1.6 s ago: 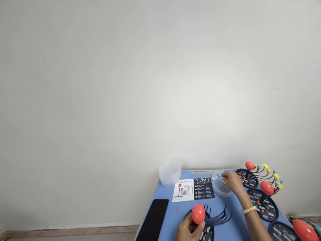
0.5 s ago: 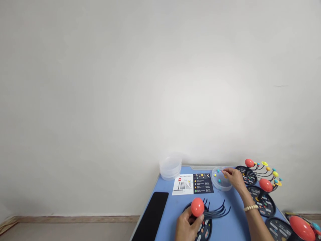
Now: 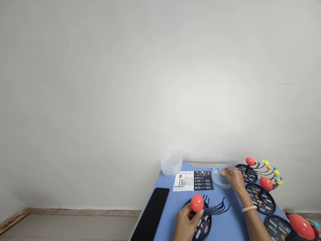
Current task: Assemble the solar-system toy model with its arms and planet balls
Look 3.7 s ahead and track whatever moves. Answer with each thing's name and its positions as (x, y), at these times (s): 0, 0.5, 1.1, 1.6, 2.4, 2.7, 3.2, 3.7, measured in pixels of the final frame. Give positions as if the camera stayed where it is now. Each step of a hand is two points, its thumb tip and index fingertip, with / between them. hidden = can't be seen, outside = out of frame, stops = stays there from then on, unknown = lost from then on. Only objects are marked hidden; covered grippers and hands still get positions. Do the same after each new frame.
right hand: (226, 170)/(224, 170) (229, 170)/(226, 170) (227, 172)/(224, 174) (225, 176)/(222, 175) (229, 169)/(229, 172) (229, 169)/(228, 173) (219, 172)/(216, 172) (219, 175)/(215, 175)

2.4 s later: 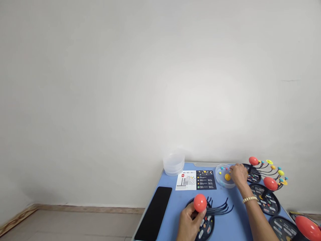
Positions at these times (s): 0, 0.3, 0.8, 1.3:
right hand: (231, 169)/(231, 171) (232, 169)/(231, 172) (221, 172)/(219, 171) (222, 174)/(218, 175)

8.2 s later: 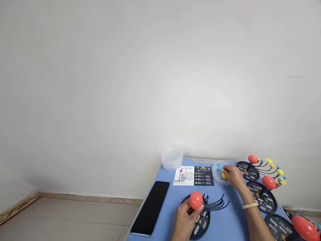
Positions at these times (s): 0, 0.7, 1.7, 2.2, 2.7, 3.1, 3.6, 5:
small yellow planet ball: (223, 170) (220, 168) (206, 185) (208, 182) (223, 170) (216, 172) stops
right hand: (226, 170)/(222, 170) (222, 169)/(219, 169) (208, 186)/(205, 188) (210, 182)/(208, 184) (227, 170)/(223, 171) (226, 174)/(222, 172) (224, 175)/(220, 173) (219, 171)/(217, 172)

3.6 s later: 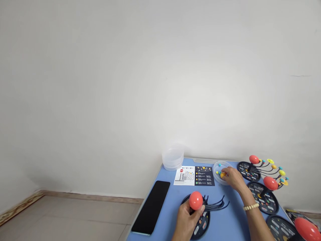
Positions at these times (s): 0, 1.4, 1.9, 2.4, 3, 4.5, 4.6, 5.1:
teal planet ball: hidden hidden (226, 163) (228, 199) (233, 221) (235, 229) (235, 230) hidden
left hand: (206, 205)/(200, 211) (206, 205)/(200, 210) (197, 208)/(190, 191) (220, 237)/(224, 236) (226, 228)/(231, 227) (233, 233)/outside (232, 233)/outside (231, 235)/outside
right hand: (225, 176)/(221, 173) (220, 171)/(218, 172) (227, 163)/(224, 161) (232, 199)/(227, 194) (237, 226)/(230, 219) (240, 235)/(231, 226) (240, 236)/(230, 229) (236, 240)/(226, 233)

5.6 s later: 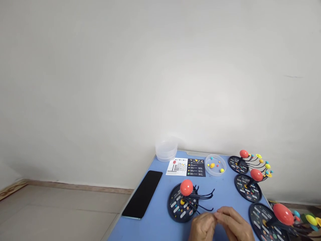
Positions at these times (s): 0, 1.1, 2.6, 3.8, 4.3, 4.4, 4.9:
teal planet ball: hidden (222, 213) hidden (217, 218) (218, 216) stops
left hand: (214, 218)/(217, 234) (219, 218)/(220, 229) (214, 219)/(217, 234) (213, 220)/(213, 235) (214, 220)/(216, 229) (213, 220)/(217, 227) (214, 217)/(221, 224)
right hand: (221, 225)/(213, 217) (223, 217)/(218, 212) (222, 222)/(213, 213) (219, 221)/(213, 217) unknown

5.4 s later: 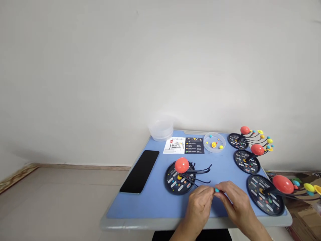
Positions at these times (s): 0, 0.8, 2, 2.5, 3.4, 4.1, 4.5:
teal planet ball: (217, 190) (217, 185) stops
small blue planet ball: (211, 137) (211, 137) hidden hidden (213, 174) (211, 179) (210, 179)
left hand: (213, 190)/(216, 202) (211, 191)/(218, 183) (207, 183)/(214, 181) (208, 183)/(212, 186) (209, 180)/(211, 185) (207, 182)/(209, 189) (207, 181)/(209, 188)
right hand: (219, 194)/(215, 191) (217, 193)/(215, 180) (210, 137)/(212, 135) (211, 133)/(210, 133) (214, 176)/(213, 173) (212, 181)/(209, 179) (213, 180)/(208, 179)

